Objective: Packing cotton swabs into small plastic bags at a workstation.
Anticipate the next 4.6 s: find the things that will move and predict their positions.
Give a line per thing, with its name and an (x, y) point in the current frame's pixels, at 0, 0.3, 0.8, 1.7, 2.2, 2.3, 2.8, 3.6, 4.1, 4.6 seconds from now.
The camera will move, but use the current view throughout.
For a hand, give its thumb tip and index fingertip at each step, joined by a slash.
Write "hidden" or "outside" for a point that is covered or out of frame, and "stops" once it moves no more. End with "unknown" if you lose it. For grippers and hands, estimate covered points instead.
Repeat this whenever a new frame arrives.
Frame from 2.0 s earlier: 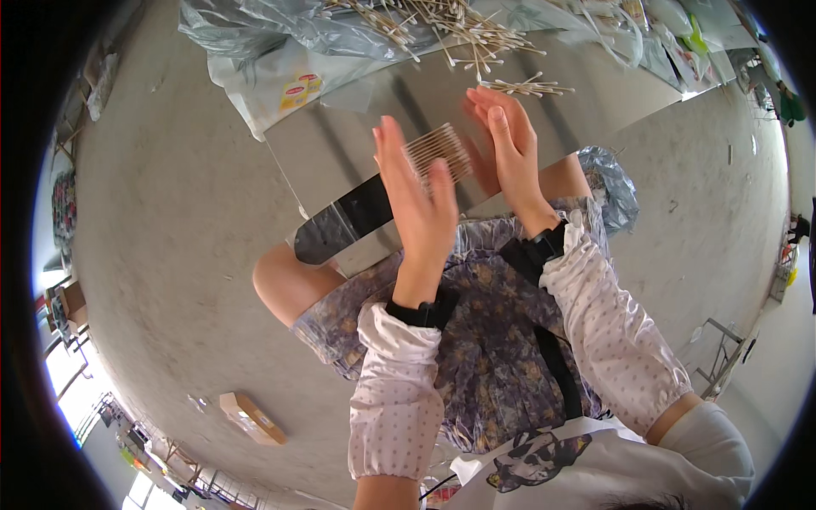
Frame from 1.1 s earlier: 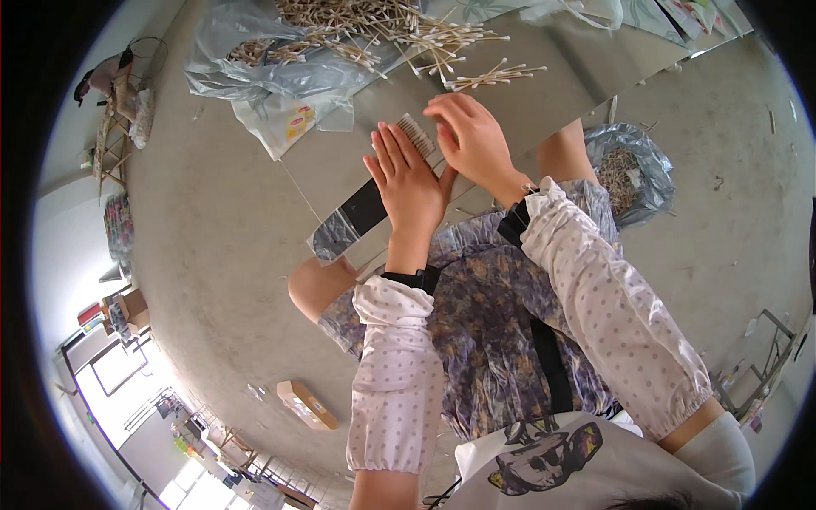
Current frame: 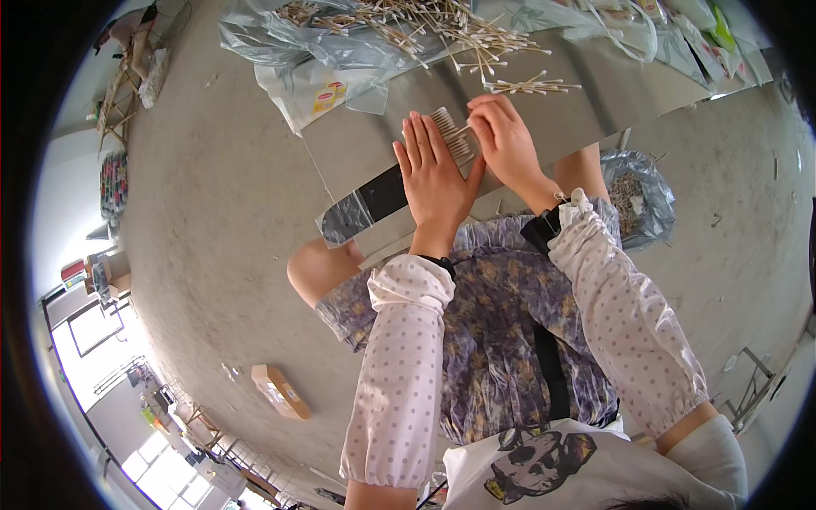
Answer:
single cotton swab: (460, 130) (524, 118) hidden hidden hidden hidden hidden hidden hidden hidden
left hand: (480, 154)/(426, 117) (484, 156)/(428, 116) (475, 160)/(433, 114) (435, 176)/(399, 135) (402, 159)/(364, 139) (385, 154)/(362, 137) (376, 144)/(363, 126) (506, 174)/(438, 126) (505, 168)/(440, 125) (505, 167)/(439, 124)
right hand: (469, 124)/(472, 120) (561, 116)/(551, 126) (660, 200)/(661, 194) (493, 115)/(488, 105) (491, 110)/(484, 99) (485, 99)/(477, 89) (480, 82)/(452, 80) (491, 127)/(484, 133) (490, 136)/(488, 149) (493, 130)/(487, 140)

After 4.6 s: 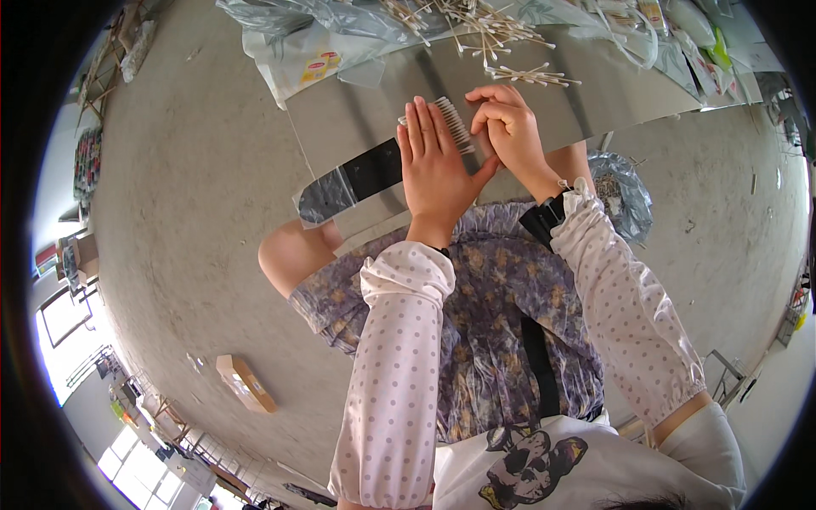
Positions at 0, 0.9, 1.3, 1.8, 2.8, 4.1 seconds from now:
left hand: (495, 155)/(432, 105) (496, 153)/(434, 106) (495, 152)/(433, 105) (494, 152)/(433, 105) (493, 154)/(434, 104) (411, 158)/(372, 128)
right hand: (486, 117)/(480, 126) (482, 115)/(476, 125) (483, 112)/(472, 117) (478, 110)/(470, 117) (475, 110)/(466, 113) (441, 98)/(439, 67)

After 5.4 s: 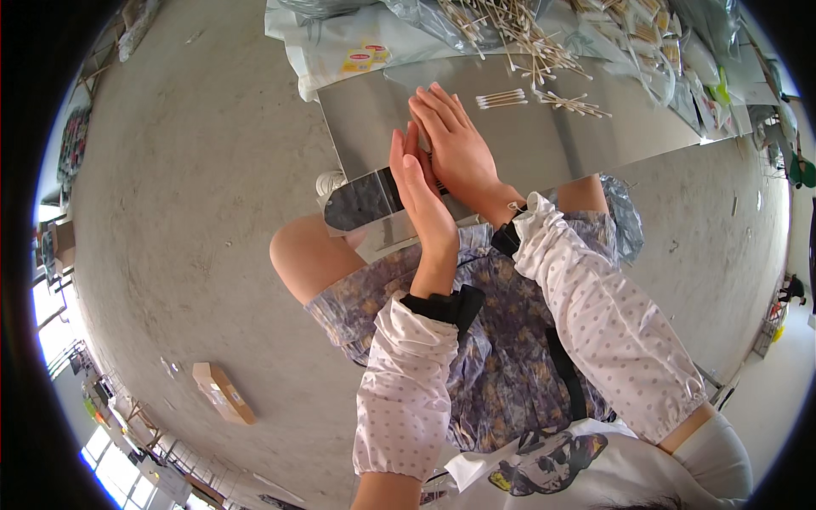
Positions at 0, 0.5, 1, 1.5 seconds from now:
left hand: (397, 156)/(392, 130) (376, 163)/(369, 135) (380, 193)/(355, 148) (390, 212)/(375, 172)

